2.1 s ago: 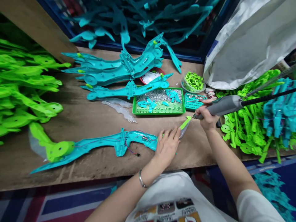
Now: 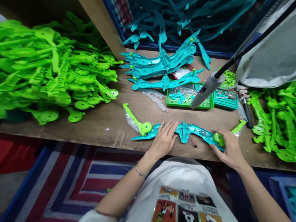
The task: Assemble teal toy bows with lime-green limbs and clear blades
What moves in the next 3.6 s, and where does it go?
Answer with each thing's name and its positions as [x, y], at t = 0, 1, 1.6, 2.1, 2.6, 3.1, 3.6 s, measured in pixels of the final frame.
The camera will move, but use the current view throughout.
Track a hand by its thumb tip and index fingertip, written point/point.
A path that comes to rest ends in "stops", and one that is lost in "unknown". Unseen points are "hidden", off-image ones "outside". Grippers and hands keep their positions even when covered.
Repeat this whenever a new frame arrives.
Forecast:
left hand: [175, 136]/[179, 123] [187, 127]/[201, 123] [196, 125]/[202, 119] [191, 125]/[197, 121] [186, 128]/[194, 124] [189, 131]/[193, 128] [186, 132]/[192, 128]
right hand: [213, 145]/[217, 133] [194, 147]/[190, 141] [192, 148]/[190, 141] [193, 144]/[192, 139] [193, 141]/[192, 137] [196, 143]/[191, 140] [196, 139]/[192, 134]

